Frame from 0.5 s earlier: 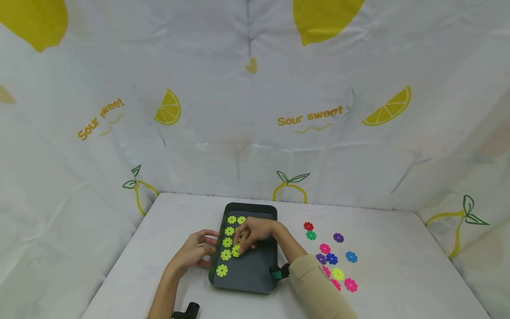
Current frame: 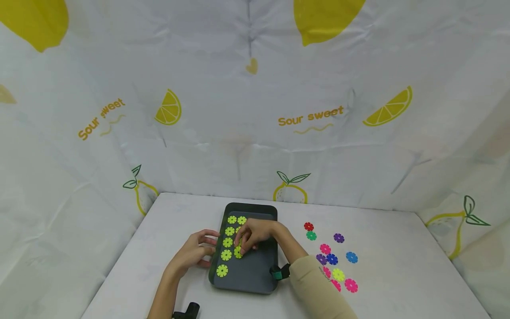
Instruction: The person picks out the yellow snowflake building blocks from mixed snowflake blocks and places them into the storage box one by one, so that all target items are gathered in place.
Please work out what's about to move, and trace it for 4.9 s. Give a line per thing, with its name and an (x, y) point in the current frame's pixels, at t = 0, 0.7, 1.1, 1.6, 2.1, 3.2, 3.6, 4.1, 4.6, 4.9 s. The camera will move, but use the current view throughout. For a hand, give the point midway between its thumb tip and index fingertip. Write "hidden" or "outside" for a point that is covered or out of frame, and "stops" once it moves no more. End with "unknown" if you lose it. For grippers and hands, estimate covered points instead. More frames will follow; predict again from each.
right hand: (244, 252) (245, 248) (249, 244) (266, 235) (293, 241) (343, 274) (344, 277) stops

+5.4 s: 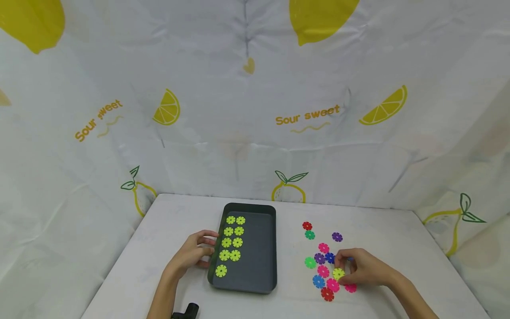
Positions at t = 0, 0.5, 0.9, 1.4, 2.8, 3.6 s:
yellow snowflake block: (339, 274) (340, 268) (322, 254) (294, 245) (235, 265) hidden
right hand: (344, 277) (345, 271) (328, 256) (301, 248) (241, 267) unknown

